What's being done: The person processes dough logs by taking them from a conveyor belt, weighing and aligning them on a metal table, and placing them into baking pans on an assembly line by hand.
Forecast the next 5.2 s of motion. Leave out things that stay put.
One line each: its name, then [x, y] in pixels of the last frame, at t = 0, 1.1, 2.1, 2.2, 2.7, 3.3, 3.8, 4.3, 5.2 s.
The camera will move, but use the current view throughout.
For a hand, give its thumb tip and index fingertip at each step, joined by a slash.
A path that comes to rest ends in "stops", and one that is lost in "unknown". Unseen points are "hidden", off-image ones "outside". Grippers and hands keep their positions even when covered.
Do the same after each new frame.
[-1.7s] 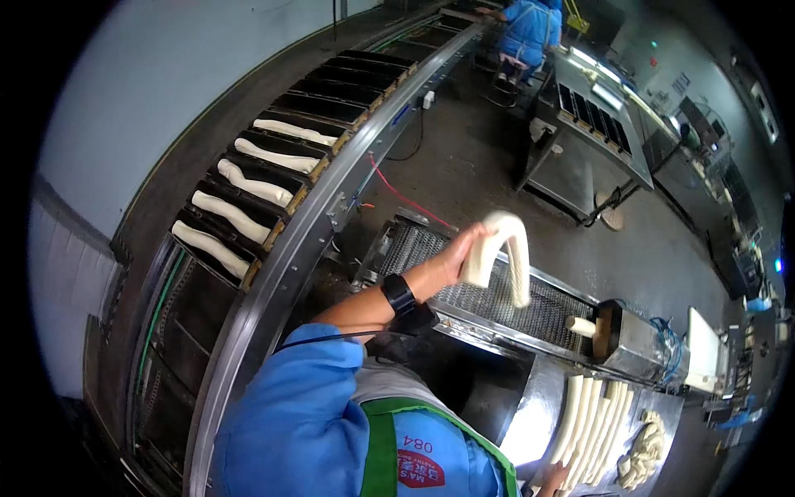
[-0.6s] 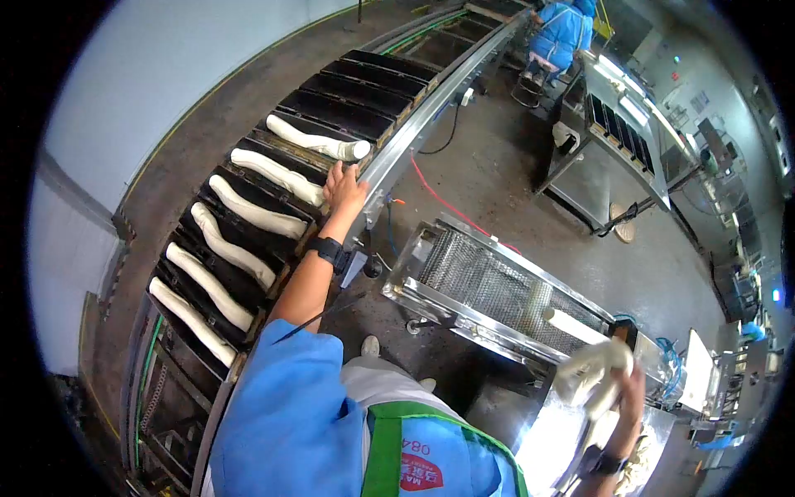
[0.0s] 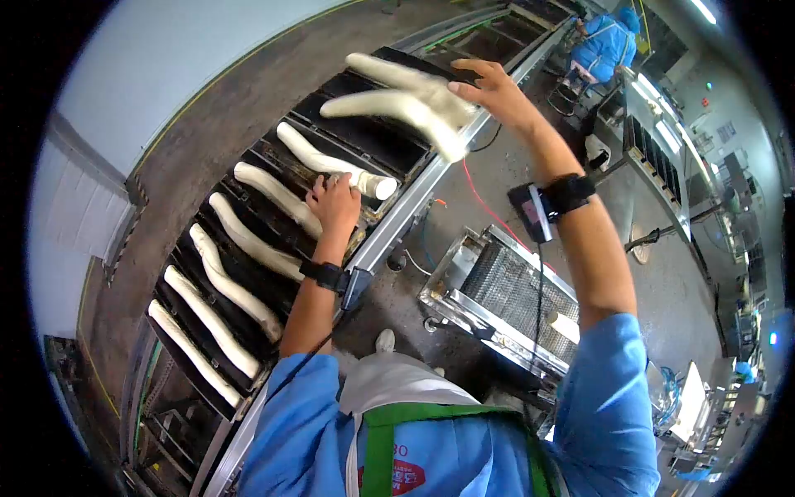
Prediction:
long pale dough log: [333, 165] [311, 158] [325, 170] [325, 170] [325, 170] [325, 170] hidden hidden hidden
long pale dough log: [397, 107] [358, 137] [358, 137] [358, 137] [358, 137] [358, 137] hidden hidden hidden
long pale dough log: [410, 81] [378, 110] [380, 107] [380, 104] [382, 102] [382, 102] hidden hidden hidden
long pale dough log: [565, 327] [548, 131] [396, 105] [396, 105] [396, 105] [396, 105] [396, 105] hidden hidden
long pale dough log: hidden hidden [630, 262] [625, 251] [618, 106] [405, 108] [405, 108] hidden hidden
long pale dough log: hidden hidden hidden hidden hidden hidden [647, 225] [647, 225] [664, 251]
left hand: [351, 188]/[347, 174] [365, 155]/[366, 145] [426, 152]/[419, 152] [431, 140]/[421, 140] [435, 142]/[422, 152] [451, 120]/[437, 112] [553, 130]/[551, 127] [615, 183]/[615, 179] [678, 257]/[675, 257]
right hand: [457, 91]/[462, 71] [581, 128]/[568, 122] [606, 250]/[603, 233] [605, 235]/[602, 222] [660, 95]/[661, 86] [551, 136]/[537, 122] [596, 192]/[596, 187] [633, 272]/[639, 272] [670, 368]/[672, 374]

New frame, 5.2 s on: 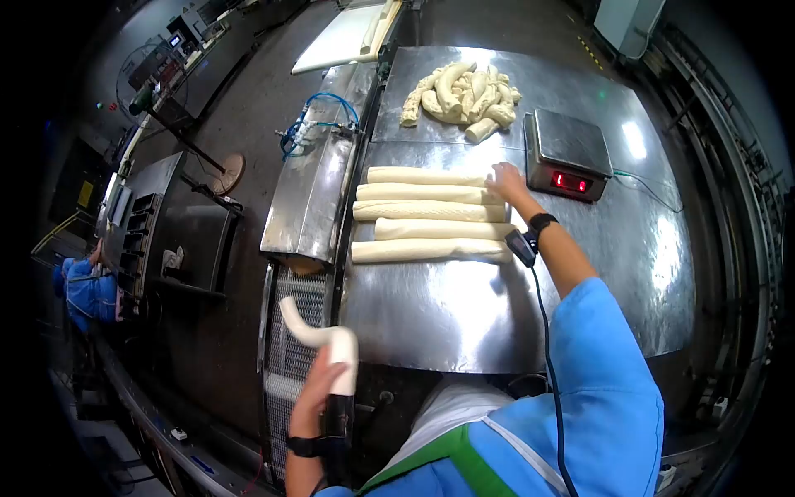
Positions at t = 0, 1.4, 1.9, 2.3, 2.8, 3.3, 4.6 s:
long pale dough log: [333, 338] [431, 323] [422, 323] [421, 306] [382, 302] stops
long pale dough log: hidden [247, 371] [247, 371] [254, 401] [260, 424] [266, 444] hidden
left hand: [346, 366]/[340, 344] [369, 310]/[373, 308] [344, 312]/[338, 314] [297, 353]/[272, 345] [291, 432]/[273, 425] [294, 464]/[275, 455] unknown
right hand: [487, 182]/[491, 166] [498, 323]/[495, 310] [513, 309]/[509, 297] [505, 308]/[495, 281] [474, 302]/[471, 283] [467, 290]/[459, 271] [442, 312]/[451, 281]

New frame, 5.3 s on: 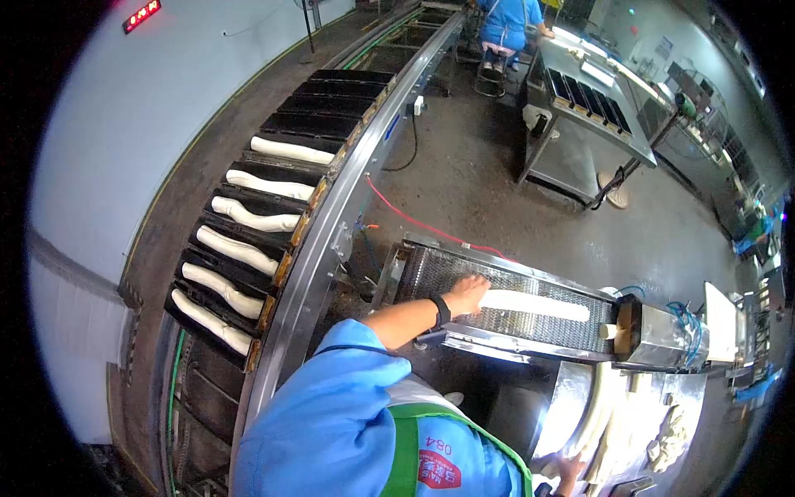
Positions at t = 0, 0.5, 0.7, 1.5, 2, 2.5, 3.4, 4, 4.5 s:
long pale dough log: [596, 410] [596, 409] [596, 406] [437, 167] [289, 174] stops
long pale dough log: [528, 303] [430, 128] [311, 105] [275, 186] [267, 196] [258, 200] [273, 198] stops
long pale dough log: [614, 420] [612, 414] [612, 411] [440, 147] [301, 149] [301, 149] [306, 133] [316, 136] [321, 127]
long pale dough log: [607, 332] [607, 332] [607, 332] [607, 332] [607, 332] [547, 276] [354, 76] [332, 133] [332, 133]
left hand: [478, 308]/[484, 288] [436, 122]/[435, 110] [331, 100]/[321, 98] [325, 205]/[315, 196] [317, 212]/[310, 206] [302, 194]/[298, 190] [346, 164]/[346, 163] [349, 171]/[345, 170] [310, 141]/[306, 146]
right hand: [564, 456]/[579, 456] [562, 446]/[575, 446] [560, 442]/[573, 442] [483, 146]/[496, 142] [346, 150]/[354, 136] [495, 251]/[490, 239] [370, 62]/[375, 49] [417, 147]/[416, 146] [470, 144]/[468, 145]

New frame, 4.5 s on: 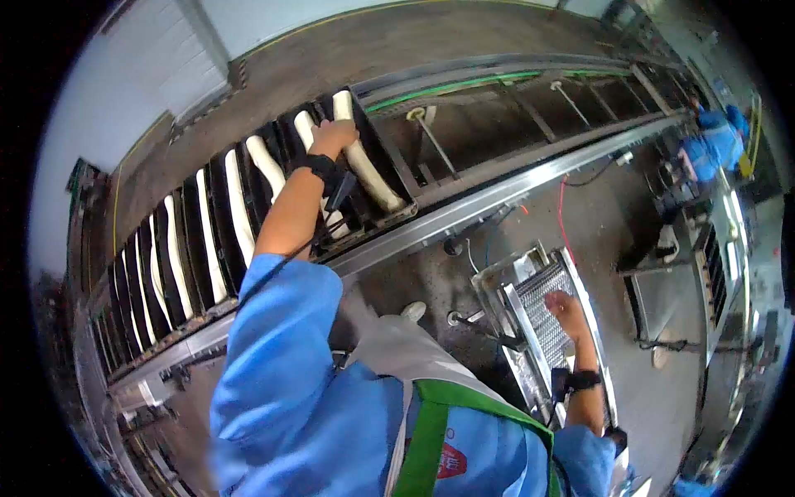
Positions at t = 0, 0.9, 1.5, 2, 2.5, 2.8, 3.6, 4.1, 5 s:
long pale dough log: [270, 168] [275, 195] hidden hidden hidden hidden hidden hidden hidden
long pale dough log: hidden [582, 307] [604, 312] [613, 434] [545, 467] [545, 464] [553, 473] stops
long pale dough log: hidden hidden [626, 384] [626, 384] [621, 392] [616, 440] [578, 466] outside outside
long pale dough log: hidden hidden hidden hidden hidden [633, 492] [633, 492] [627, 441] [620, 429]
left hand: [354, 129]/[349, 129] [291, 231]/[282, 227] [568, 222]/[568, 216] [606, 308]/[611, 304] [605, 349]/[618, 346] [608, 430]/[608, 427] [582, 431]/[589, 430] [621, 373]/[634, 374] [619, 383]/[623, 380]
right hand: [548, 304]/[547, 299] [575, 279]/[572, 276] [599, 258]/[613, 250] [621, 483]/[623, 488] outside outside [561, 465]/[568, 470] outside outside

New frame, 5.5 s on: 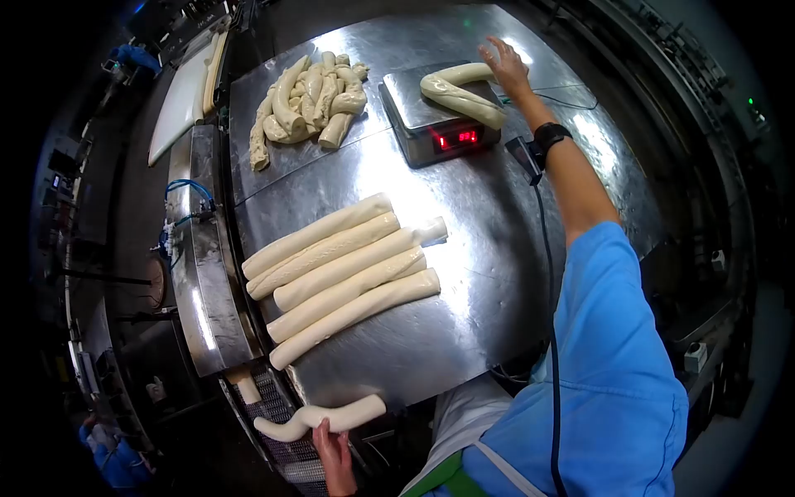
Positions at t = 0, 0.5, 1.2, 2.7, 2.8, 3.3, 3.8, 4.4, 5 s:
long pale dough log: [447, 89] [437, 109] [335, 319] [326, 323] [320, 337] [306, 397] outside hidden outside
long pale dough log: [320, 417] [351, 381] [322, 363] [322, 363] [322, 363] [313, 400] outside hidden outside
long pale dough log: [248, 389] [248, 389] [264, 400] outside outside outside outside outside outside
left hand: [322, 423]/[321, 416] [400, 375]/[400, 369] [285, 443]/[270, 439] outside outside outside outside outside outside
right hand: [477, 51]/[486, 37] [439, 105]/[433, 93] [393, 321]/[366, 306] [399, 358]/[384, 332] [396, 371]/[380, 346] [378, 427]/[366, 408] outside unknown

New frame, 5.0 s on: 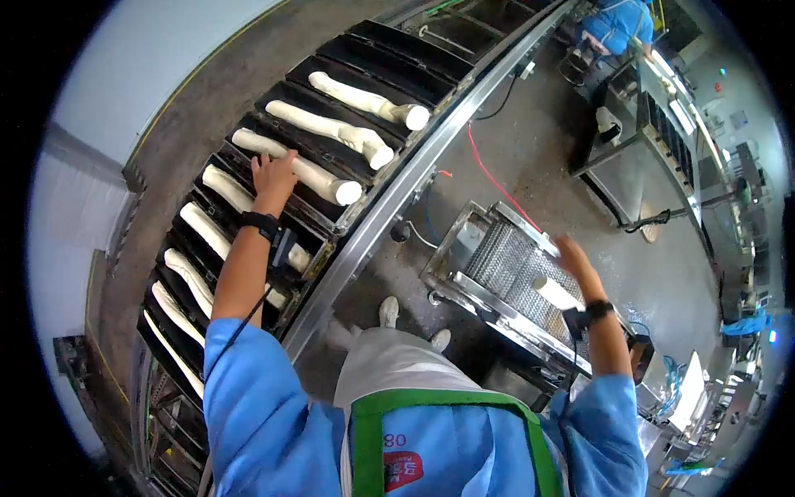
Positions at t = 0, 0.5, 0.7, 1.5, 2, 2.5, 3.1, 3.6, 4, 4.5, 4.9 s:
long pale dough log: [366, 102] [366, 102] [366, 102] [353, 113] [357, 97] [352, 99] [357, 105] [357, 105] [357, 105] [357, 105] hidden
long pale dough log: [329, 128] [329, 128] [338, 131] [362, 106] [362, 106] [362, 106] [336, 132] [320, 152] [329, 126] [403, 70] hidden
long pale dough log: [298, 168] [297, 176] [281, 160] [281, 160] [281, 160] [281, 160] [281, 160] [281, 160] [281, 160] [281, 160] hidden
long pale dough log: [559, 296] [581, 256] [579, 152] [377, 86] stops
long pale dough log: hidden hidden hidden hidden [621, 195] [566, 39] [404, 60] [396, 79] stops
black five-slot baking pan: [354, 114] [354, 114] [354, 114] [354, 114] [354, 114] [359, 103] [366, 107] [364, 110] [379, 97] [409, 71] [409, 71]
left hand: [293, 174]/[294, 152] [287, 134]/[289, 122] [333, 107]/[339, 95] [340, 102]/[338, 91] [406, 142]/[412, 137] [409, 138]/[416, 134] [301, 120]/[299, 114] [308, 142]/[293, 132] [349, 174]/[330, 150] [434, 95]/[427, 88] [520, 86]/[519, 83]
right hand: [551, 260]/[551, 242] [602, 266]/[601, 258] [597, 155]/[588, 150] [569, 199]/[569, 183] [612, 188]/[610, 175] [620, 39]/[619, 30] [447, 92]/[444, 84] [451, 102]/[447, 96] [451, 103]/[443, 96] [511, 103]/[506, 91] [578, 148]/[579, 139]

